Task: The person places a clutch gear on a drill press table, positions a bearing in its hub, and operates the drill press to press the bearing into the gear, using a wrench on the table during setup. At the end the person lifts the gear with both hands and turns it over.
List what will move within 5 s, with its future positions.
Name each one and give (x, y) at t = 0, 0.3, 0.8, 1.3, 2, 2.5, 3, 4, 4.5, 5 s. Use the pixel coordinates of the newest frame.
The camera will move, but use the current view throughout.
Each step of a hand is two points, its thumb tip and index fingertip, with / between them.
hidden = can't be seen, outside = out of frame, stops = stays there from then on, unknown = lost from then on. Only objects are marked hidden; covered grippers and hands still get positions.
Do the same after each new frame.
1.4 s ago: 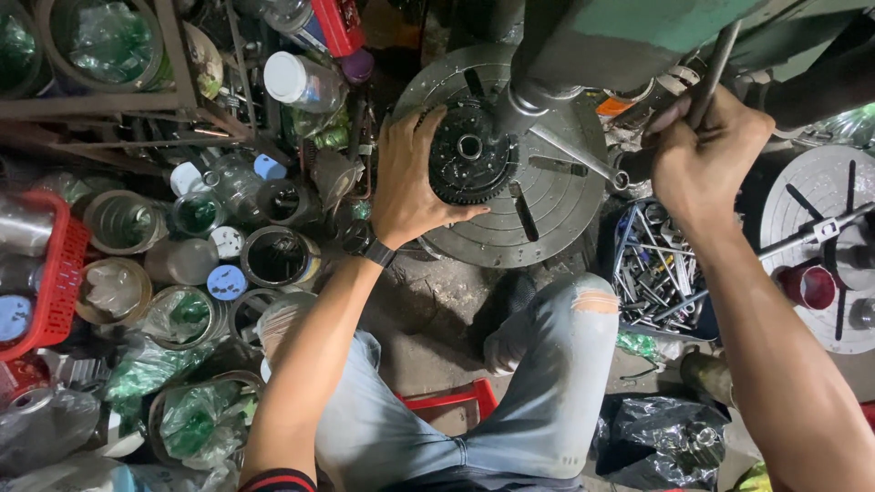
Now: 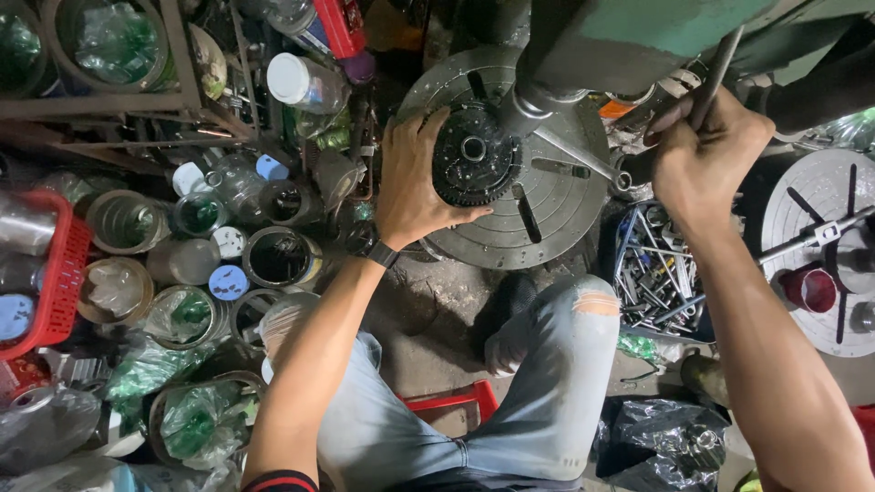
metal drill press feed lever: (715, 78) (718, 78) hidden hidden (709, 77) (704, 76) (702, 78) (700, 78) (715, 81) (812, 32)

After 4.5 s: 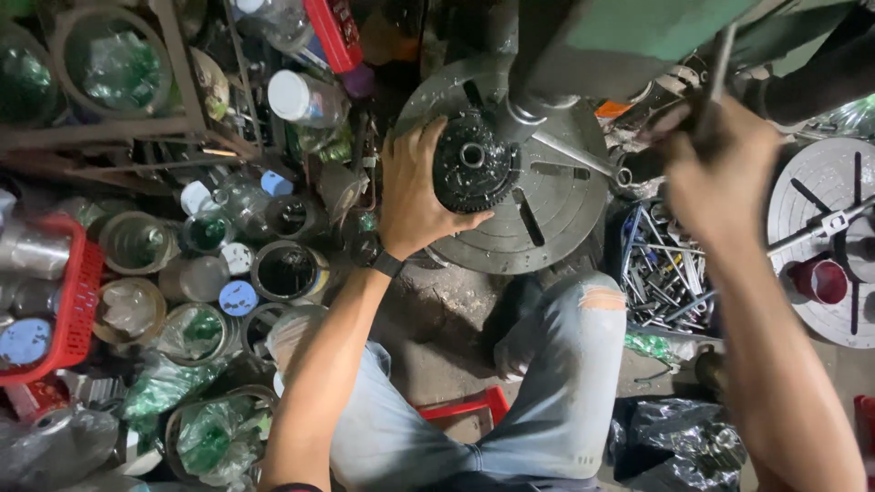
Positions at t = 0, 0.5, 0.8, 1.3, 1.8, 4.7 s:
black toothed clutch gear: (473, 160) (472, 159) (452, 169) (418, 169) (419, 178) (376, 328)
silver combination wrench: (574, 153) (574, 153) (569, 141) (591, 186) (542, 170) (641, 203)
metal drill press feed lever: (715, 82) (809, 30) outside outside outside hidden
left hand: (490, 214)/(441, 118) (490, 214)/(438, 116) (468, 224)/(416, 123) (440, 219)/(375, 121) (443, 229)/(387, 152) (409, 352)/(311, 342)

